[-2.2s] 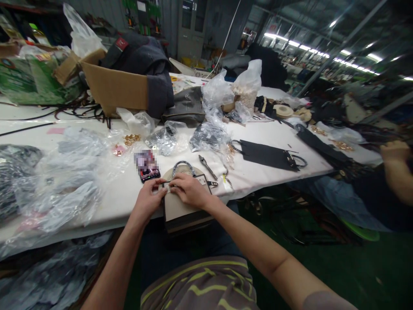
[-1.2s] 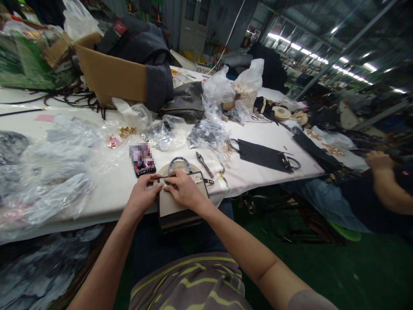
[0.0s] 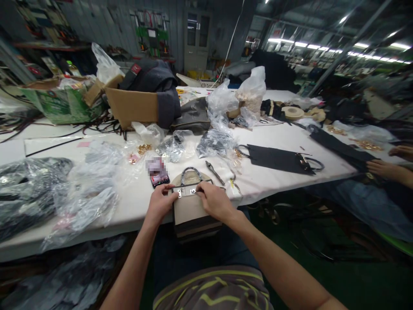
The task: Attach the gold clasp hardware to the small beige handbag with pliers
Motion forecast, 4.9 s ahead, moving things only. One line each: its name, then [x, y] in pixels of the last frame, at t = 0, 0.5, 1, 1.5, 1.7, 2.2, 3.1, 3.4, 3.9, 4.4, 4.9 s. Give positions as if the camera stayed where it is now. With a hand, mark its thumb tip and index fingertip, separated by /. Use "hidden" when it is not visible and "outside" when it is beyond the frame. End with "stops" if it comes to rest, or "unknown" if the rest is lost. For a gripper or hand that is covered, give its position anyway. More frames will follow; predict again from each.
left hand: [178, 193]/[174, 187] [179, 192]/[174, 187] [180, 192]/[176, 182] [204, 189]/[206, 182] [205, 186]/[208, 180] [206, 186]/[209, 180] [208, 186]/[210, 181] [211, 187]/[211, 181] [211, 187]/[212, 182] [210, 188]/[212, 182] [208, 189]/[212, 181]
right hand: [202, 192]/[197, 190] [209, 191]/[204, 187] [210, 188]/[206, 187] [212, 189]/[208, 186] [212, 189]/[208, 185] [211, 188]/[207, 184] [217, 183]/[211, 182] [213, 185]/[211, 182] [211, 185]/[209, 182] stops

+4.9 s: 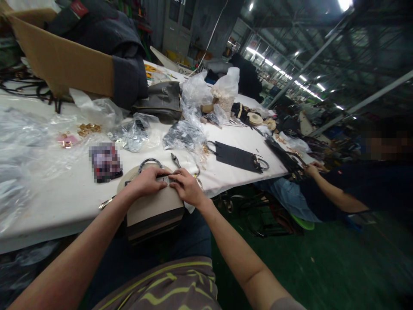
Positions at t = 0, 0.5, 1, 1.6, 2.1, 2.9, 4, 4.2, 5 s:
dark metal pliers tool: [176, 162] [176, 162] [176, 162] [176, 160] [188, 170] [177, 174] [174, 171] [173, 171] [178, 174]
right hand: [171, 183]/[167, 178] [172, 185]/[167, 181] [171, 185]/[166, 179] [170, 158]/[174, 157] [188, 150]/[188, 164] [174, 152]/[178, 171] unknown

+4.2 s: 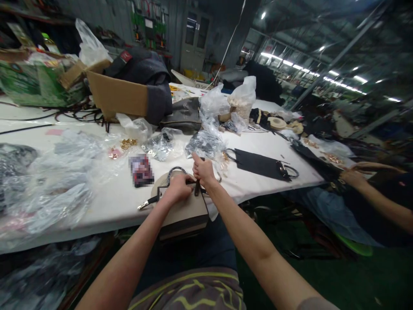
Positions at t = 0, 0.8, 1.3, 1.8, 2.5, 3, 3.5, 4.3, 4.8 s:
dark metal pliers tool: [199, 178] [204, 181] [201, 173] [203, 182] [201, 181] [197, 181] [171, 186] [163, 190] [165, 191]
left hand: [191, 189]/[196, 184] [192, 188]/[196, 185] [192, 188]/[197, 184] [191, 188]/[195, 183] [184, 187]/[190, 181] [162, 192]/[162, 188] unknown
right hand: [192, 150]/[201, 164] [201, 164]/[204, 181] [198, 144]/[204, 160] [202, 163]/[205, 181] [194, 165]/[200, 182] [194, 163]/[196, 181] [164, 168]/[170, 186] [162, 167]/[169, 185] [160, 159]/[169, 177]

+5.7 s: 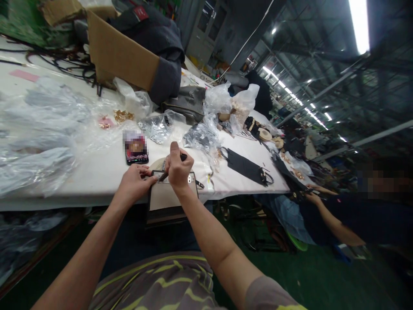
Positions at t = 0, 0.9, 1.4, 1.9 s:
dark metal pliers tool: [169, 170] [166, 167] [191, 162] [209, 158]

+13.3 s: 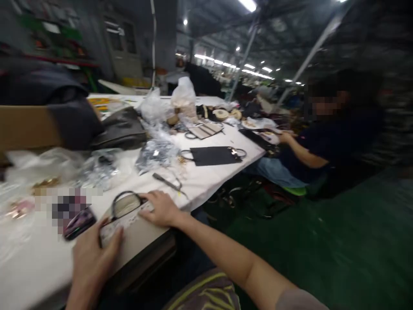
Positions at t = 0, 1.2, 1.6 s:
left hand: [114, 228]/[105, 220] [110, 230]/[105, 219] [101, 233]/[89, 221]

